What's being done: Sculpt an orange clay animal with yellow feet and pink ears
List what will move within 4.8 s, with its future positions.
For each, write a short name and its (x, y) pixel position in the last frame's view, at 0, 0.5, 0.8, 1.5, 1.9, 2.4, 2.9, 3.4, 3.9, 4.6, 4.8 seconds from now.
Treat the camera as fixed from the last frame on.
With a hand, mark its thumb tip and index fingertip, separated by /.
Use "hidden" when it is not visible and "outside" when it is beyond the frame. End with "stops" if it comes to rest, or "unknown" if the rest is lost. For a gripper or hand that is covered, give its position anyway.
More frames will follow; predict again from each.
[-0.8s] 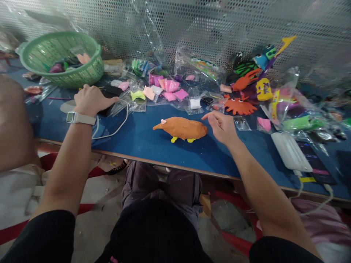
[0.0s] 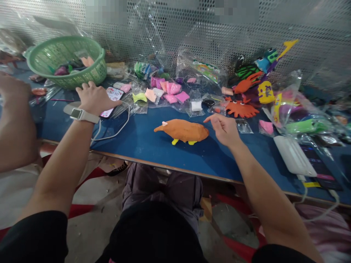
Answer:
small pale pink clay piece: hidden hidden hidden (217, 96) (191, 113) (183, 116) (182, 112) (185, 112) (181, 113) (191, 104) (195, 104)
left hand: (131, 101)/(100, 93) (129, 102)/(101, 93) (130, 102)/(100, 94) (172, 84)/(177, 90) (181, 113)/(183, 113) (186, 118)/(187, 117) (185, 116)/(191, 110) (184, 113)/(187, 112) (186, 117)/(187, 114) (172, 97)/(167, 100) (142, 95)/(139, 96)
right hand: (212, 117)/(204, 125) (212, 117)/(204, 125) (212, 117)/(205, 126) (209, 96)/(206, 96) (183, 114)/(186, 112) (182, 118)/(183, 118) (186, 112)/(183, 111) (186, 113)/(185, 111) (188, 113)/(183, 112) (192, 109)/(189, 103) (194, 108)/(190, 103)

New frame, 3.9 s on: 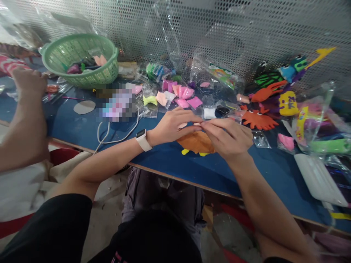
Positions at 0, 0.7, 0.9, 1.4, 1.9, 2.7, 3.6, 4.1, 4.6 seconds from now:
small pale pink clay piece: (197, 124) (207, 115) (212, 115) (212, 117) (212, 117) (211, 118) (211, 118) (209, 114) (207, 120)
left hand: (202, 130)/(203, 126) (185, 104)/(179, 107) (154, 99)/(150, 100) (135, 92)/(135, 92) (147, 101)/(117, 94) (144, 105)/(114, 94) (145, 103)/(116, 95) (190, 81)/(199, 83) (207, 126)/(210, 118)
right hand: (204, 126)/(200, 125) (209, 120)/(205, 114) (210, 119)/(206, 114) (212, 122)/(209, 116) (215, 123)/(209, 115) (213, 124)/(208, 117) (213, 124)/(208, 118) (217, 121)/(207, 112) (210, 121)/(207, 119)

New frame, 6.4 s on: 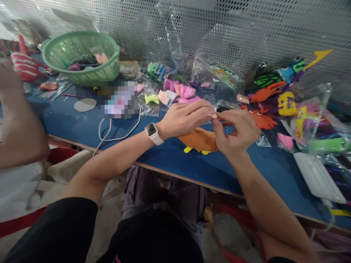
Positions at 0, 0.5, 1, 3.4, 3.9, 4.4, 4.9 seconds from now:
left hand: (206, 117)/(212, 112) (201, 116)/(209, 113) (203, 117)/(208, 116) (137, 103)/(119, 90) (142, 102)/(120, 88) (219, 108)/(220, 114) (208, 119)/(209, 117)
right hand: (214, 118)/(213, 114) (210, 119)/(209, 117) (210, 120)/(210, 117) (212, 120)/(209, 119) (211, 121)/(208, 120) (215, 117)/(213, 118) (211, 118)/(209, 118)

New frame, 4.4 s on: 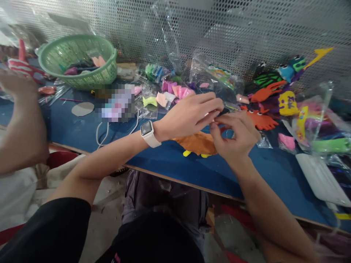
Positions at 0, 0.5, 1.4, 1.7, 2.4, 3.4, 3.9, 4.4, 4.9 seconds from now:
small pale pink clay piece: (207, 122) (207, 122) (208, 124) (207, 121) (202, 115) (202, 116) (202, 121) stops
left hand: (217, 112)/(218, 117) (206, 122)/(208, 121) (203, 125)/(210, 122) (206, 124)/(208, 121) (204, 121)/(201, 117) (203, 123)/(197, 119) (203, 125)/(194, 121) stops
right hand: (214, 120)/(211, 122) (209, 122)/(207, 122) (207, 124)/(208, 123) (208, 122)/(206, 120) (202, 116)/(198, 114) (200, 117)/(198, 115) (199, 123)/(198, 118) stops

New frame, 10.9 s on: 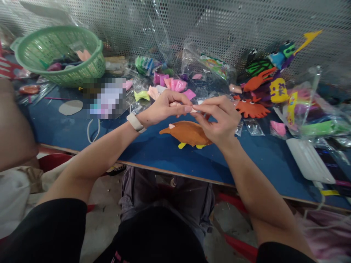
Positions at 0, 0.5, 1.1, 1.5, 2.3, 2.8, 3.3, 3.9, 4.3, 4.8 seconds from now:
pale pink clay lump: (175, 104) (176, 107) (176, 108) (178, 107) (177, 107) (177, 106) (144, 96) hidden hidden hidden
left hand: (196, 113)/(189, 113) (195, 118)/(191, 115) (195, 117)/(190, 115) (195, 117)/(189, 115) (195, 117)/(189, 115) (196, 117)/(188, 114) (161, 92)/(157, 100) (125, 99)/(96, 94) (132, 102)/(94, 94) (124, 96)/(98, 91)

